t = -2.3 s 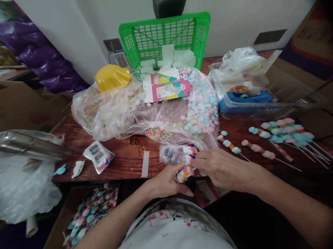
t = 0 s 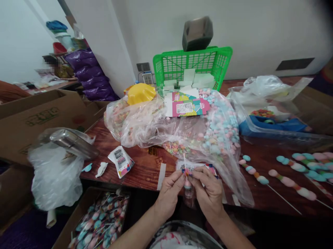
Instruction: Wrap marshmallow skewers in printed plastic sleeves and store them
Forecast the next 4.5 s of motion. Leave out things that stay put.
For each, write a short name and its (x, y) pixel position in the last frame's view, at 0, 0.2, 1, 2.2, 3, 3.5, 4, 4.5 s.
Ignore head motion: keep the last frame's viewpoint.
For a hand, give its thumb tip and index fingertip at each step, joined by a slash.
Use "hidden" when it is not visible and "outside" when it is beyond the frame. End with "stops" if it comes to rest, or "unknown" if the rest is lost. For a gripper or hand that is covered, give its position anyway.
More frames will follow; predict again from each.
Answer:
marshmallow skewer in printed sleeve: (188, 190) (189, 193) (157, 213) (155, 186) (192, 184) (189, 183) (189, 195) (183, 218)
gold twist tie: hidden hidden hidden (167, 168) (194, 174) (189, 171) (195, 183) (200, 209)
left hand: (185, 177)/(189, 185) (188, 179)/(190, 191) (173, 192)/(170, 203) (160, 170)/(161, 178) (198, 176)/(197, 185) (195, 175)/(194, 185) (202, 193)/(197, 200) (206, 238)/(201, 228)
right hand: (192, 177)/(185, 176) (194, 178)/(187, 178) (183, 187)/(171, 190) (172, 172)/(170, 178) (207, 183)/(199, 179) (197, 178)/(198, 181) (204, 190)/(204, 197) (209, 232)/(203, 231)

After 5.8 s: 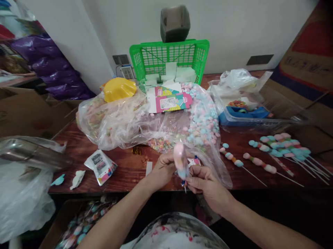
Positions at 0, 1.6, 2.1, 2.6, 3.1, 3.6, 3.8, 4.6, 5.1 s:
printed clear plastic sleeve: hidden hidden hidden hidden hidden hidden (188, 162) (182, 167) (183, 170)
left hand: (188, 164)/(196, 168) (118, 207)/(126, 201) (165, 175)/(169, 173) (178, 184)/(183, 184) (182, 168)/(189, 168) (182, 168)/(187, 170) (183, 167)/(183, 172) (180, 168)/(178, 169) (183, 171)/(182, 173)
right hand: (186, 174)/(191, 180) (161, 215)/(152, 217) (268, 175)/(260, 176) (281, 173)/(276, 171) (303, 167)/(296, 166) (296, 157)/(292, 158) (306, 155)/(296, 155) (237, 178)/(229, 175) (232, 179)/(221, 178)

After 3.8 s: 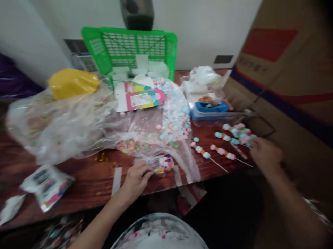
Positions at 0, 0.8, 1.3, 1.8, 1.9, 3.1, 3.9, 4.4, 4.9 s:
pastel marshmallow skewer: hidden (175, 171) (169, 174) (169, 176) (167, 177) (161, 187) (163, 187) (156, 193) (149, 192)
printed clear plastic sleeve: (159, 165) (153, 171) (153, 174) (152, 176) (152, 179) (149, 184) (153, 190) (156, 192) (152, 190)
left hand: (152, 172)/(153, 176) (151, 172)/(149, 174) (153, 175)/(152, 177) (155, 181)/(156, 171) (159, 193)/(160, 175) (162, 202)/(160, 187) (166, 210)/(164, 192) (176, 214)/(171, 199) (161, 203)/(165, 194)
right hand: (252, 143)/(247, 143) (201, 175)/(194, 173) (196, 176)/(187, 177) (194, 179)/(186, 179) (195, 180)/(186, 180) (192, 194)/(179, 193) (190, 180)/(182, 184) (175, 196)/(171, 196) (178, 178)/(173, 182)

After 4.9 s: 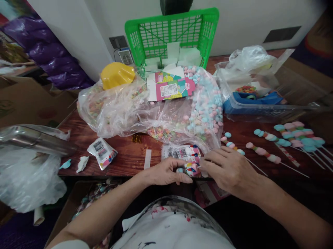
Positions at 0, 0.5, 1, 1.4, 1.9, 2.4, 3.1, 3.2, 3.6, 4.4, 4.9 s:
pastel marshmallow skewer: (180, 170) (180, 173) (177, 168) (168, 181) (158, 182) (145, 187) (129, 194) (126, 194) (115, 195) (116, 181) (118, 184)
printed clear plastic sleeve: (182, 169) (183, 173) (179, 165) (169, 179) (158, 181) (146, 186) (130, 193) (127, 194) (116, 194) (116, 181) (118, 184)
left hand: (191, 182)/(194, 177) (196, 182)/(199, 181) (181, 156)/(183, 155) (176, 163)/(176, 172) (169, 170)/(169, 173) (165, 175)/(164, 182) (146, 179)/(146, 187) (140, 174)/(141, 182) (124, 178)/(126, 185) (118, 163)/(118, 166) (122, 165)/(122, 170)
right hand: (211, 164)/(204, 167) (206, 170)/(197, 172) (192, 160)/(191, 151) (181, 160)/(176, 163) (181, 166)/(168, 163) (170, 165)/(171, 172) (152, 171)/(151, 178) (146, 166)/(148, 174) (142, 143)/(136, 142) (139, 138)/(139, 140) (139, 145)/(140, 147)

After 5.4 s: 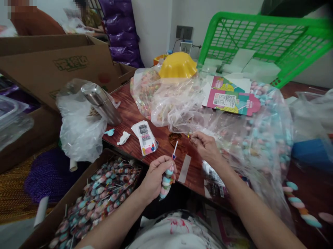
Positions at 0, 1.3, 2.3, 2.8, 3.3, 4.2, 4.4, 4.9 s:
pastel marshmallow skewer: (166, 181) (163, 182) (200, 193) (207, 189) (211, 216) (238, 179) (243, 172) (233, 218)
printed clear plastic sleeve: (166, 181) (163, 182) (200, 193) (207, 189) (211, 216) (238, 179) (243, 172) (233, 218)
gold twist tie: (189, 137) (188, 138) (208, 168) (211, 169) (230, 200) hidden hidden (232, 192)
left hand: (173, 162)/(171, 167) (172, 164)/(170, 168) (216, 179)/(215, 180) (219, 181)/(214, 186) (236, 218)/(230, 215) (235, 195)/(230, 190) (243, 193)/(244, 191) (239, 199)/(237, 171)
right hand: (194, 140)/(192, 143) (190, 141)/(189, 143) (224, 183)/(211, 173) (223, 185)/(221, 187) (243, 212)/(238, 220) (241, 195)/(236, 198) (258, 176)/(256, 184) (239, 194)/(237, 199)

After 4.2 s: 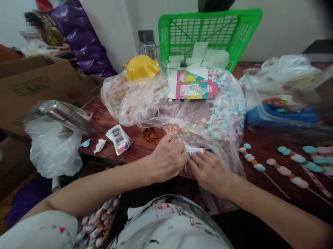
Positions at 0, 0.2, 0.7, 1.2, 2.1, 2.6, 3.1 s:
pastel marshmallow skewer: (186, 151) (190, 145) (175, 180) (138, 184) hidden hidden hidden
printed clear plastic sleeve: (186, 151) (190, 145) (175, 180) (138, 184) hidden hidden hidden
gold twist tie: hidden hidden (175, 161) (145, 188) hidden hidden hidden
left hand: (185, 164)/(184, 163) (191, 161)/(194, 160) (178, 164)/(182, 145) (139, 183)/(142, 188) (196, 161)/(200, 159) (199, 163)/(200, 159) (201, 168)/(203, 165)
right hand: (192, 163)/(190, 167) (197, 144)/(198, 151) (177, 161)/(180, 166) (146, 185)/(148, 188) outside/(324, 176) (315, 174)/(313, 175) (322, 176)/(320, 176)

